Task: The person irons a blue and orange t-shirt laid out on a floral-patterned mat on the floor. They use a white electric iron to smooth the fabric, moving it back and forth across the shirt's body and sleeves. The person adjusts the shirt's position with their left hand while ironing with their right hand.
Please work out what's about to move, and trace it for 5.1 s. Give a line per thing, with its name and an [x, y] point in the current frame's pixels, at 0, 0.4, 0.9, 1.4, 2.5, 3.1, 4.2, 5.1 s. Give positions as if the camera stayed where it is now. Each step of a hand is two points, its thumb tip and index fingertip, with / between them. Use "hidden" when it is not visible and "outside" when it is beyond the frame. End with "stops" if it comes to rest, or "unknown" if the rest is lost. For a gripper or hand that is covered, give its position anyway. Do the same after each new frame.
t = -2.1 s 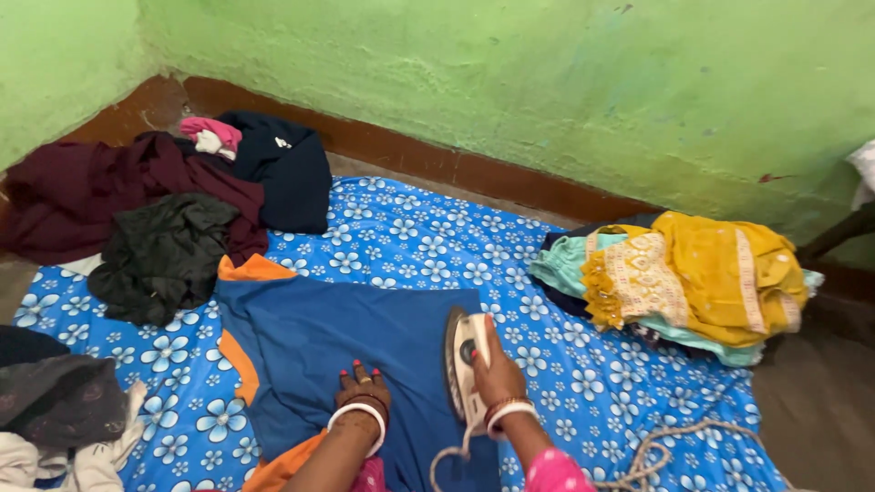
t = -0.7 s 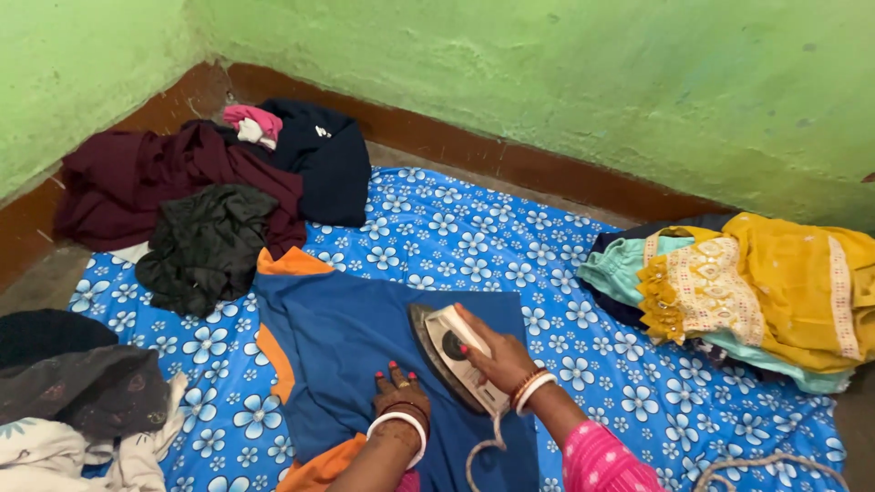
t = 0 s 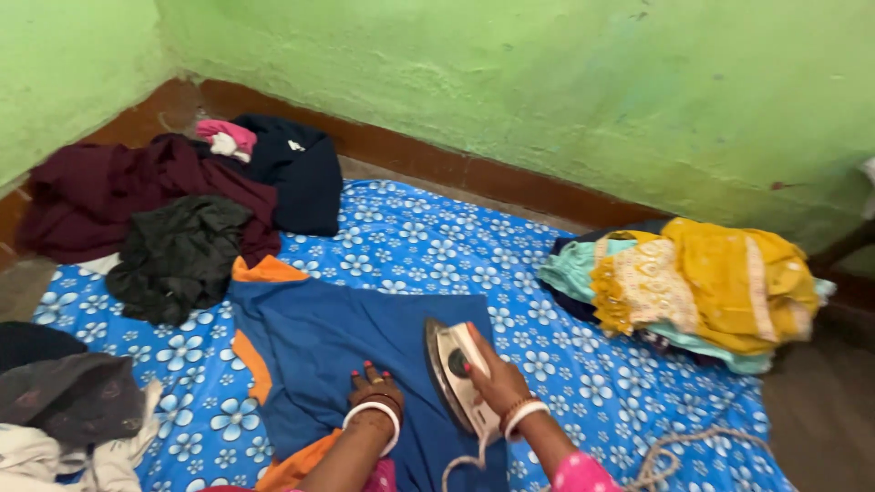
white electric iron: [462, 373] [480, 371] [478, 318] [501, 405] [494, 368] [510, 403] [552, 355] [670, 361]
blue and orange t-shirt: [372, 372] [372, 372] [372, 372] [372, 372] [372, 372] [372, 372] [366, 339] [403, 339]
left hand: [389, 399]/[383, 371] [384, 407]/[382, 370] [385, 402]/[380, 368] [396, 430]/[386, 364] [394, 416]/[391, 363] [421, 403]/[407, 361] [470, 246]/[466, 238] [551, 414]/[557, 407]
right hand: [469, 368]/[472, 324] [487, 365]/[500, 325] [483, 305]/[500, 272] [509, 398]/[527, 356] [498, 360]/[513, 321] [515, 394]/[532, 351] [557, 357]/[582, 345] [675, 362]/[718, 358]

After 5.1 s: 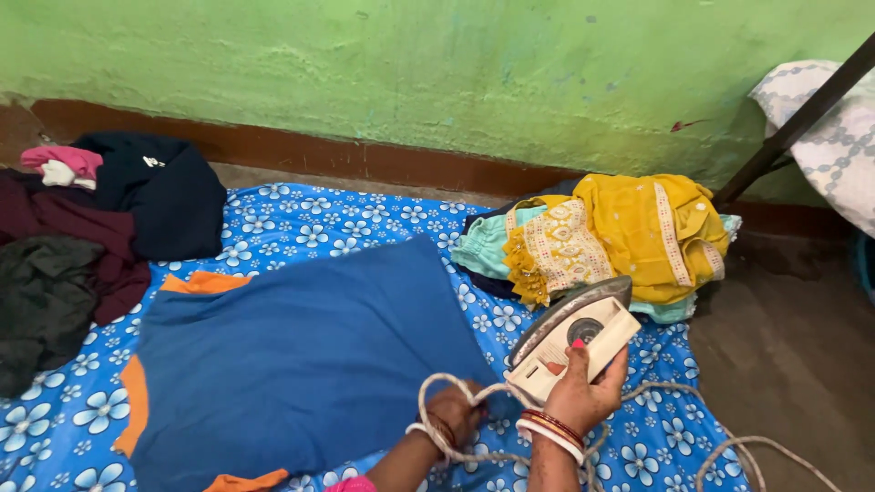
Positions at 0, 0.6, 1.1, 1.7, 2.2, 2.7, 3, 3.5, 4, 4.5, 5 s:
white electric iron: [574, 342] [448, 392] [418, 415] [386, 300] [429, 377] [438, 329] [439, 284] [457, 370] [458, 394] [450, 375] [440, 385]
left hand: [479, 413]/[485, 403] [315, 489]/[323, 466] [333, 487]/[328, 456] [318, 477]/[289, 400] [319, 473]/[291, 398] [316, 471]/[287, 396] [312, 473]/[286, 397] [325, 457]/[298, 386] [342, 433]/[326, 360] [358, 431]/[357, 375] [355, 391]/[353, 354]
right hand: [578, 344]/[623, 331] [454, 373]/[459, 342] [423, 409]/[437, 371] [388, 282]/[401, 260] [437, 365]/[449, 342] [444, 315]/[455, 296] [440, 266]/[451, 254] [464, 355]/[478, 333] [459, 373]/[479, 355] [457, 363]/[476, 341] [447, 373]/[468, 351]

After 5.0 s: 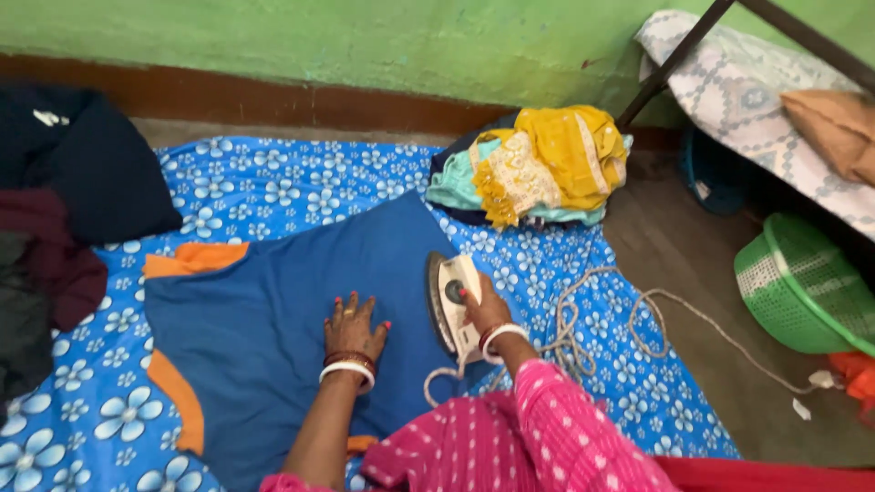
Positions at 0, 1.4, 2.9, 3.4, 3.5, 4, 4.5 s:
white electric iron: [455, 303] [451, 293] [406, 321] [360, 285] [367, 329] [350, 265] [472, 309]
left hand: [386, 326]/[370, 296] [334, 439]/[362, 435] [309, 346]/[251, 307] [297, 342]/[239, 306] [296, 339]/[238, 304] stops
right hand: [462, 292]/[472, 271] [458, 285]/[463, 260] [416, 323]/[418, 293] [365, 275]/[369, 252] [376, 325]/[377, 291] [354, 254]/[361, 230] [480, 302]/[489, 282]

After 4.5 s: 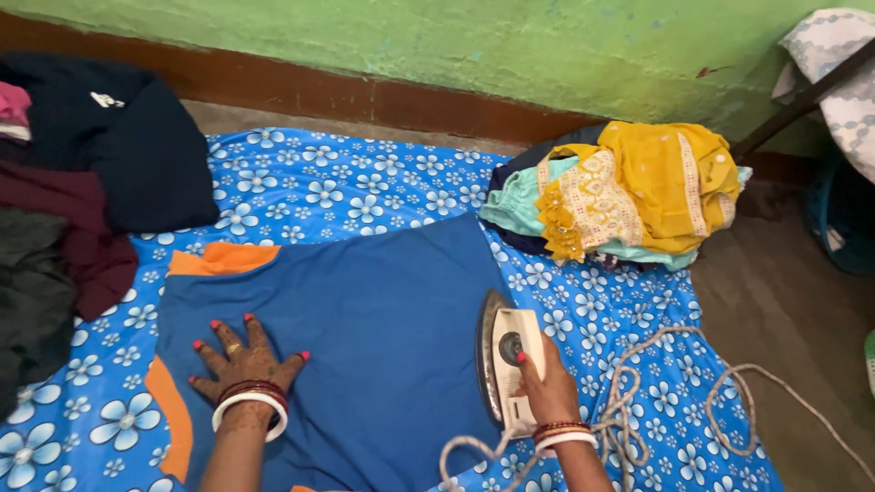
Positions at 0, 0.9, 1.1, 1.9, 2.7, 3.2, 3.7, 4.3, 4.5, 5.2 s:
white electric iron: [511, 361] [526, 372] [538, 380] [519, 337] [528, 361] [510, 343] [471, 244] [427, 325] [399, 265] [323, 294]
left hand: [306, 357]/[249, 317] [309, 350]/[250, 313] [311, 348]/[250, 314] [348, 352]/[309, 302] [343, 352]/[297, 309] [334, 352]/[279, 314] [330, 356]/[274, 317] [322, 350]/[273, 312] [314, 347]/[270, 309] [267, 340]/[243, 315]
right hand: [522, 356]/[536, 330] [538, 367]/[550, 338] [551, 379]/[563, 353] [531, 332]/[543, 306] [539, 360]/[551, 336] [522, 338]/[531, 315] [478, 231]/[483, 220] [436, 316]/[445, 294] [405, 252]/[414, 235] [324, 282]/[335, 259]

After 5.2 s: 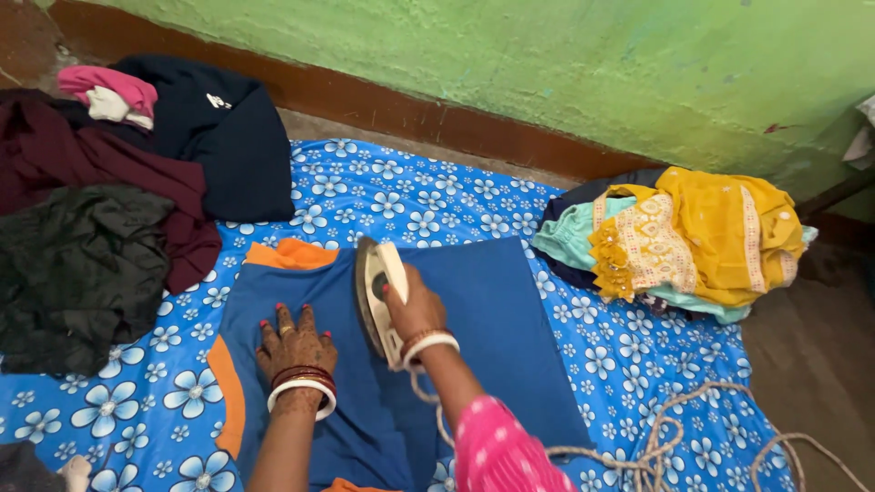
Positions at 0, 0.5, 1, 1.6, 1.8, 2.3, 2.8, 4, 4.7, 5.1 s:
white electric iron: [383, 298] [438, 392] [556, 389] [536, 315] [560, 375] [567, 375] [542, 372] [503, 443] [456, 452] [361, 448]
left hand: [323, 334]/[303, 308] [341, 344]/[307, 305] [343, 344]/[308, 306] [373, 352]/[347, 307] [382, 354]/[356, 306] [381, 354]/[356, 307] [386, 354]/[360, 307] outside [307, 365]/[266, 334] [292, 343]/[254, 326]
right hand: [387, 286]/[397, 266] [454, 395]/[460, 360] [569, 388]/[581, 368] [547, 307]/[555, 293] [573, 367]/[582, 351] [581, 371]/[590, 354] [555, 369]/[562, 351] [515, 442]/[521, 417] [481, 453]/[482, 428] [384, 457]/[382, 430]

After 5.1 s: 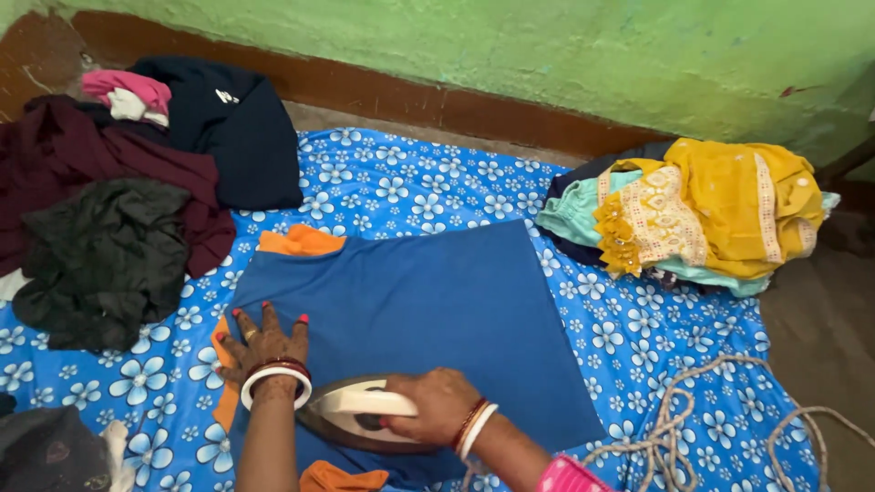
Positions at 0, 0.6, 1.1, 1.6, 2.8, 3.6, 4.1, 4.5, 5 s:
white electric iron: [365, 414] [390, 335] [413, 322] [453, 273] [563, 384] [788, 415] [777, 409] [630, 374] [592, 379]
blue and orange t-shirt: [407, 347] [407, 347] [407, 347] [407, 347] [407, 347] [426, 339] [532, 372] [490, 359] [478, 328]
left hand: [301, 321]/[265, 306] [334, 324]/[306, 295] [336, 330]/[309, 297] [337, 331]/[311, 297] [376, 342]/[360, 302] [618, 362]/[615, 359] [489, 317]/[495, 296] [396, 254]/[389, 245] [442, 353]/[432, 319]
right hand: [387, 422]/[385, 397] [400, 328]/[407, 296] [418, 313]/[429, 275] [463, 261]/[476, 231] [576, 378]/[598, 349] [838, 427]/[849, 409] [820, 419]/[831, 395] [664, 375]/[666, 346] [620, 376]/[625, 348]

